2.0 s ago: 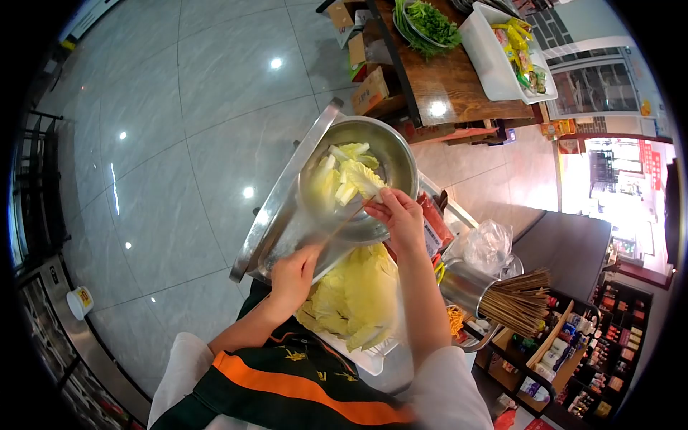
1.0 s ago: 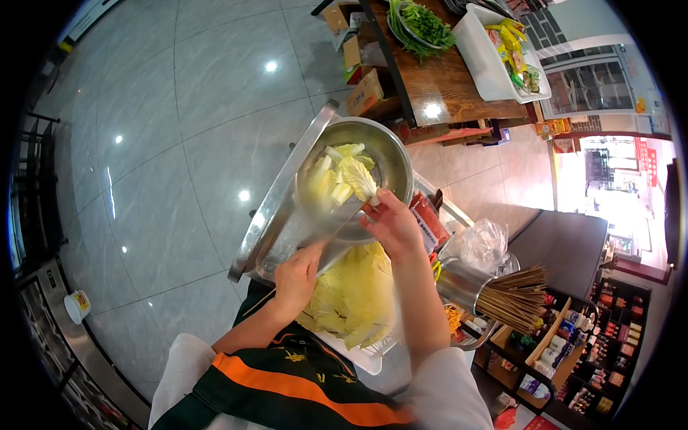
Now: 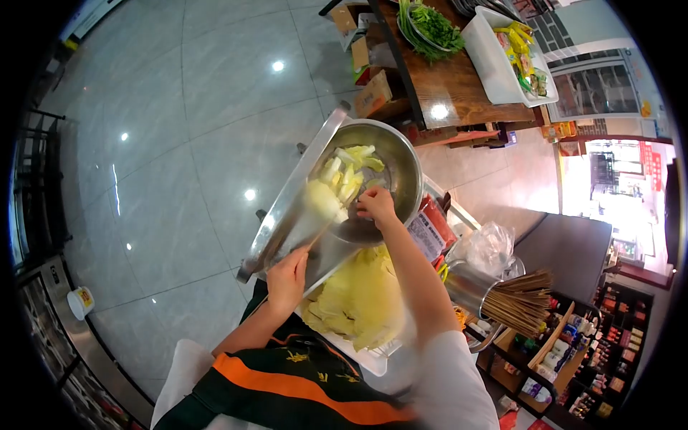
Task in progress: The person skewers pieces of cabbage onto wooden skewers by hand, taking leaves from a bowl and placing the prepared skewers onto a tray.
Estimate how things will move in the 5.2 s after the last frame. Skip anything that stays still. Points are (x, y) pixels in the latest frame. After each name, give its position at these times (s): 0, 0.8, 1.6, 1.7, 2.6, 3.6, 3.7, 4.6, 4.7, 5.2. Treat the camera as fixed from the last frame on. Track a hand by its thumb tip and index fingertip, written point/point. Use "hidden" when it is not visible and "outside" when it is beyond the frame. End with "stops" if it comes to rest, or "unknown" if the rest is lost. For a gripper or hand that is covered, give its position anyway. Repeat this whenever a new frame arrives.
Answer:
wooden skewer: (311, 245) (311, 243) (323, 241) (325, 242) (333, 245) (329, 246) (329, 244) (329, 251) (328, 251) (313, 259)
pale cabbage leaf: (325, 201) (324, 202) (335, 200) (338, 200) (345, 202) (336, 198) (336, 197) (327, 225) (327, 225) (317, 238)
narrow cabbage leaf: hidden hidden (366, 179) (368, 179) (365, 190) (355, 191) (355, 190) (334, 218) (333, 218) (322, 229)
narrow cabbage leaf: hidden hidden hidden hidden hidden hidden hidden (365, 195) (365, 194) (325, 221)
left hand: (306, 257)/(307, 247) (303, 256)/(305, 247) (316, 255)/(317, 245) (318, 256)/(319, 245) (323, 262)/(326, 251) (320, 259)/(322, 246) (319, 259)/(321, 246) (323, 262)/(327, 249) (324, 262)/(327, 250) (310, 269)/(313, 256)
right hand: (354, 193)/(361, 198) (382, 196)/(383, 192) (381, 188)/(376, 190) (384, 188)/(378, 191) (388, 192)/(383, 198) (363, 208)/(359, 207) (364, 208)/(361, 207) (379, 203)/(378, 204) (376, 204)/(375, 206) (347, 201)/(354, 198)

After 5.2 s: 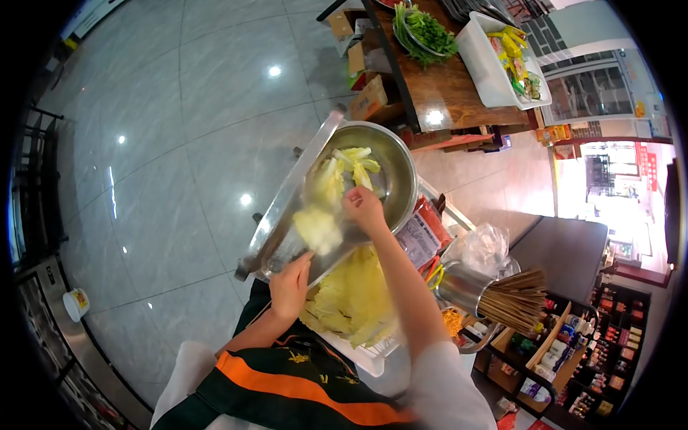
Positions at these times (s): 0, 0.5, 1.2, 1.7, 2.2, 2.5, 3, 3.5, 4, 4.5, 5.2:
wooden skewer: (311, 256) (310, 251) (321, 252) (326, 253) (330, 251) (332, 246) (312, 261) (312, 255) (328, 252) (333, 252) (339, 250)
pale cabbage leaf: (314, 235) (314, 232) (324, 231) (326, 230) (328, 228) (329, 224) (315, 240) (315, 236) (331, 231) (336, 231) (341, 229)
narrow cabbage leaf: (319, 227) (318, 224) (329, 223) (332, 222) (334, 219) (335, 217) (320, 230) (321, 225) (338, 222) (344, 222) (349, 220)
narrow cabbage leaf: (323, 219) (321, 216) (333, 217) (335, 215) (339, 214) (339, 211) (325, 222) (326, 216) (344, 214) (350, 214) (355, 211)
broad cabbage leaf: hidden (348, 185) (359, 184) (359, 184) (360, 186) (351, 193) (328, 212) (330, 205) (349, 205) (355, 205) (361, 202)
left hand: (307, 266)/(310, 253) (307, 263)/(309, 251) (316, 263)/(319, 250) (320, 263)/(323, 251) (325, 262)/(329, 248) (326, 259)/(329, 245) (307, 271)/(309, 260) (307, 267)/(309, 254) (321, 262)/(323, 251) (325, 263)/(328, 251) (332, 263)/(335, 250)
right hand: (343, 200)/(350, 198) (359, 192)/(358, 196) (383, 193)/(373, 198) (386, 194)/(377, 196) (383, 198)/(377, 202) (375, 205)/(369, 214) (346, 182)/(348, 184) (342, 185)/(351, 178) (385, 197)/(382, 198) (396, 195)/(392, 198) (395, 198)/(391, 200)

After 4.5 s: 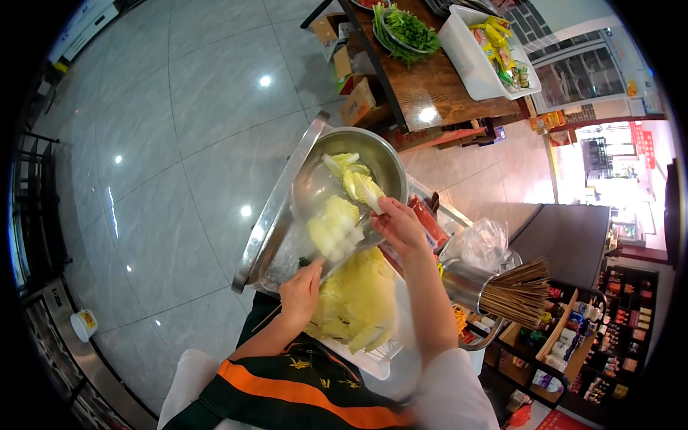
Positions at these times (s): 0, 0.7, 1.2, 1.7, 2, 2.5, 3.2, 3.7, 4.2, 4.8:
wooden skewer: (325, 259) (332, 257) (336, 254) (340, 253) (339, 251) (344, 243) (441, 337) (478, 385) (434, 362) (420, 356)
pale cabbage leaf: (327, 239) (331, 236) (332, 232) (333, 228) (335, 226) (328, 218) (416, 256) (447, 342) (395, 342) hidden
narrow cabbage leaf: (333, 229) (338, 227) (338, 222) (340, 219) (341, 217) (333, 209) (423, 246) (454, 328) (399, 333) hidden
narrow cabbage leaf: (339, 220) (343, 217) (344, 213) (346, 210) (348, 208) (337, 200) (432, 232) (456, 320) (400, 325) hidden
broad cabbage leaf: (343, 211) (349, 207) (348, 203) (351, 201) (354, 199) (342, 189) (428, 216) (461, 310) (399, 318) hidden
yellow cabbage leaf: (363, 189) (364, 189) (364, 191) (369, 191) (367, 189) (348, 175) (437, 188) (466, 299) (396, 310) hidden
left hand: (318, 270)/(320, 259) (324, 270)/(326, 257) (325, 268)/(328, 255) (329, 265)/(332, 253) (330, 261)/(332, 248) (332, 253)/(335, 245) (410, 302)/(416, 287) (379, 340)/(378, 324) (368, 328)/(372, 322) (395, 355)/(405, 351)
right hand: (384, 198)/(380, 202) (383, 201)/(378, 204) (383, 200)/(378, 202) (385, 204)/(381, 204) (393, 197)/(384, 203) (355, 236)/(348, 231) (418, 320)/(417, 309) (455, 369)/(456, 364) (424, 359)/(421, 354) (404, 335)/(406, 329)

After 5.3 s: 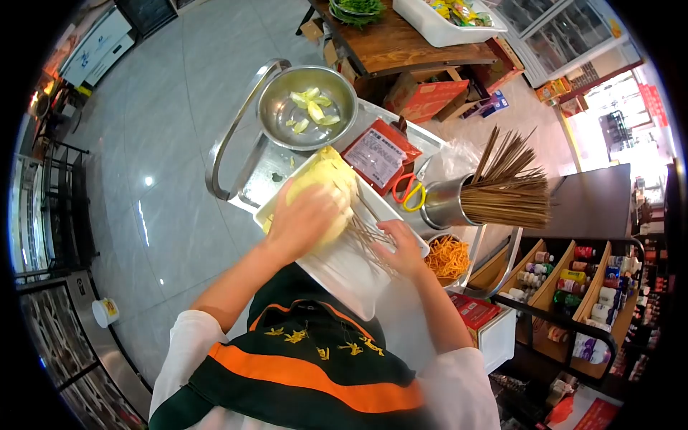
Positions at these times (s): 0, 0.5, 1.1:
left hand: (328, 223)/(336, 208) (321, 273)/(315, 259) (312, 282)/(309, 265)
right hand: (375, 245)/(381, 226) (319, 238)/(306, 207) (302, 238)/(288, 210)

